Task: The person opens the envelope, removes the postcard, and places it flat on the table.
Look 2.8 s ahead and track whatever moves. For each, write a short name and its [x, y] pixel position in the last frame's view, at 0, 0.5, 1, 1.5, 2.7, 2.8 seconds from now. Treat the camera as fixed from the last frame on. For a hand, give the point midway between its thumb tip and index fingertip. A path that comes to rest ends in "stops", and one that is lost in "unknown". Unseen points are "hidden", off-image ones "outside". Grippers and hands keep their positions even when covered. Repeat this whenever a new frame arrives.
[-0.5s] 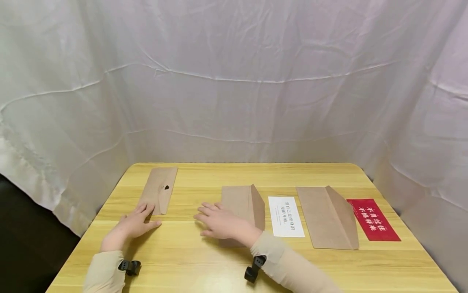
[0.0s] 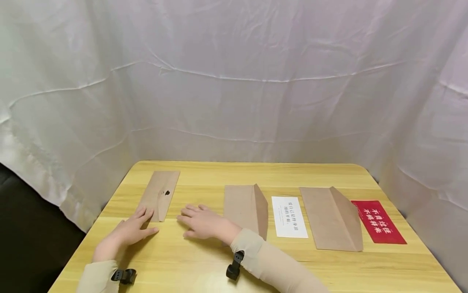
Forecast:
brown paper envelope: [159, 195] [159, 195] [145, 208] stops
left hand: [157, 219] [150, 229] [146, 238] [141, 228] [145, 222] [145, 221]
right hand: [180, 226] [162, 221] [155, 214] [154, 217] [151, 210] [151, 210]

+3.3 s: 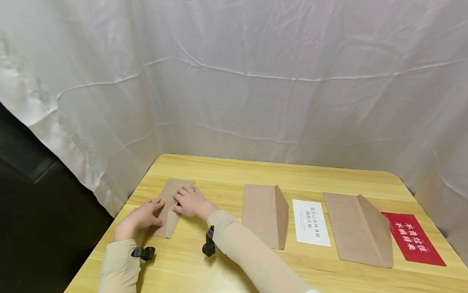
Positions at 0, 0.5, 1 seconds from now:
right hand: [173, 201] [176, 199] [185, 199]

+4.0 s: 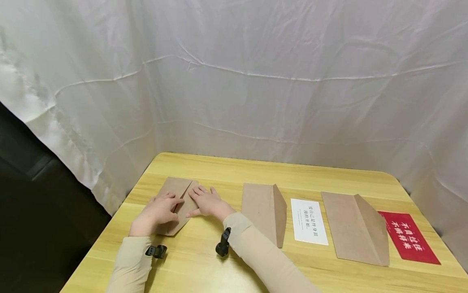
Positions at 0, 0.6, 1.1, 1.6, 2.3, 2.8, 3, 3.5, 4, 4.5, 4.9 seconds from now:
left hand: [183, 208] [181, 211] [180, 211] [178, 212] [177, 202] [176, 199] [176, 200] [176, 201] stops

